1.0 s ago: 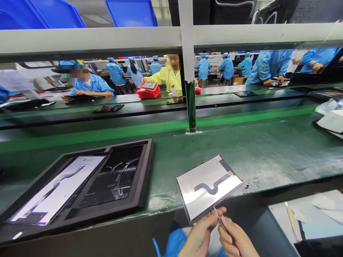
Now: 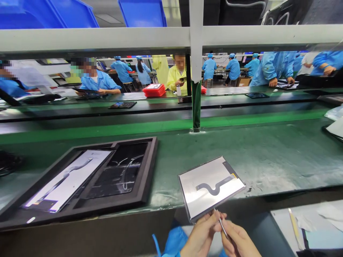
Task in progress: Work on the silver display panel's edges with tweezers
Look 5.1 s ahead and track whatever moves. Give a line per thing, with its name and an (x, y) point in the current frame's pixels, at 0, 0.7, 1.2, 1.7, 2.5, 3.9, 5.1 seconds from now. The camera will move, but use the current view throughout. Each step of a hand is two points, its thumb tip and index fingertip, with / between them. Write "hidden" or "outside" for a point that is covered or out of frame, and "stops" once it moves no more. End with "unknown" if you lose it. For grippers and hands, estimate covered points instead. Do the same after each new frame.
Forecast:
metal tweezers: (223, 226) (223, 228) (219, 223) (220, 221) (222, 222) (239, 214) (252, 208)
left hand: (218, 211)/(221, 216) (219, 214)/(221, 216) (220, 213)/(222, 216) (188, 209)/(196, 207) (192, 206)/(201, 212) stops
right hand: (225, 218)/(224, 240) (223, 218)/(221, 237) (220, 219)/(220, 237) (220, 218)/(217, 227) (223, 216)/(218, 229) (239, 208)/(234, 219) (251, 200)/(247, 212)

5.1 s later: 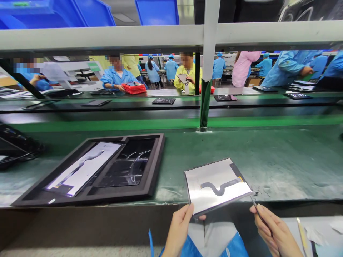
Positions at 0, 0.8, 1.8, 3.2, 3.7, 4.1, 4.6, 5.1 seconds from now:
metal tweezers: (259, 212) (266, 208) (218, 220) (217, 221) (217, 227) (219, 224) (224, 224) (229, 222)
left hand: (196, 203)/(203, 212) (195, 201)/(204, 212) (204, 200)/(207, 206) (208, 198)/(210, 202) (204, 220)/(205, 203) (196, 214)/(202, 197) (183, 213)/(201, 198) (183, 213)/(201, 197)
right hand: (258, 203)/(253, 215) (267, 201)/(260, 211) (215, 216)/(213, 224) (217, 220)/(215, 225) (216, 219)/(209, 227) (219, 217)/(211, 228) (224, 217)/(218, 229) (228, 214)/(222, 225)

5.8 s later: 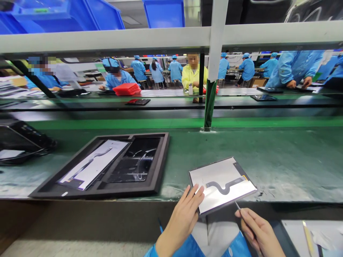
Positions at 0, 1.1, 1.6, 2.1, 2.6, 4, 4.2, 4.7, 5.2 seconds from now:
metal tweezers: (243, 216) (256, 211) (243, 213) (220, 221) (216, 223) (218, 225) (219, 225) (225, 222) (233, 220)
left hand: (187, 210)/(206, 195) (187, 211)/(205, 195) (205, 223)/(210, 197) (202, 206)/(206, 213) (200, 210)/(204, 217) (196, 210)/(205, 203) stops
right hand: (242, 208)/(236, 219) (254, 202)/(248, 210) (240, 204)/(234, 214) (216, 215)/(213, 221) (215, 216)/(211, 227) (218, 217)/(213, 231) (220, 217)/(214, 231) (225, 214)/(221, 228) (232, 209)/(227, 224)

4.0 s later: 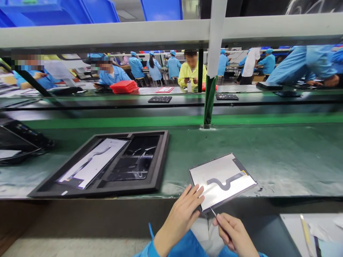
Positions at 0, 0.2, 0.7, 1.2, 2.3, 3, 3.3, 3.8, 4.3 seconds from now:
metal tweezers: (219, 221) (220, 220) (226, 217) (233, 215) (248, 207) (256, 204) (252, 208) (222, 204) (212, 224)
left hand: (196, 206)/(205, 199) (196, 205)/(204, 199) (196, 204)/(204, 199) (196, 203)/(204, 199) (196, 203)/(204, 199) (196, 203)/(204, 198) (192, 205)/(205, 199) (196, 205)/(198, 211) (199, 201)/(200, 207)
right hand: (218, 213)/(213, 226) (220, 213)/(215, 226) (226, 209)/(221, 223) (232, 205)/(227, 219) (246, 197)/(242, 210) (255, 195)/(247, 205) (252, 197)/(245, 209) (221, 200)/(220, 206) (209, 217)/(210, 227)

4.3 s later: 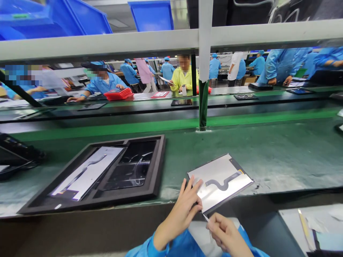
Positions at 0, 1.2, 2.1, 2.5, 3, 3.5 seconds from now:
silver display panel with ribbon cable: (219, 182) (221, 186) (205, 173) (203, 178) (207, 178) (206, 178)
metal tweezers: (212, 226) (217, 227) (226, 210) (235, 209) (237, 213) (239, 216)
left hand: (198, 204)/(200, 210) (202, 169)/(199, 171) (190, 171)/(192, 179) (189, 182)/(184, 179) (212, 205)/(211, 192) (213, 206)/(217, 194)
right hand: (208, 219)/(210, 230) (210, 226)/(214, 233) (225, 212)/(231, 217) (232, 206)/(234, 216) (238, 210)/(233, 215) (240, 208)/(233, 217)

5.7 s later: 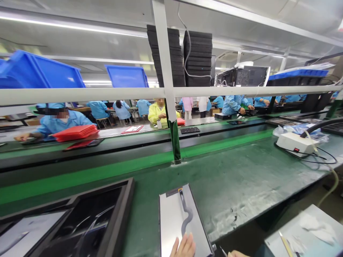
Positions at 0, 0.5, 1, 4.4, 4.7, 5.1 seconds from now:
metal tweezers: hidden hidden (237, 254) hidden hidden outside

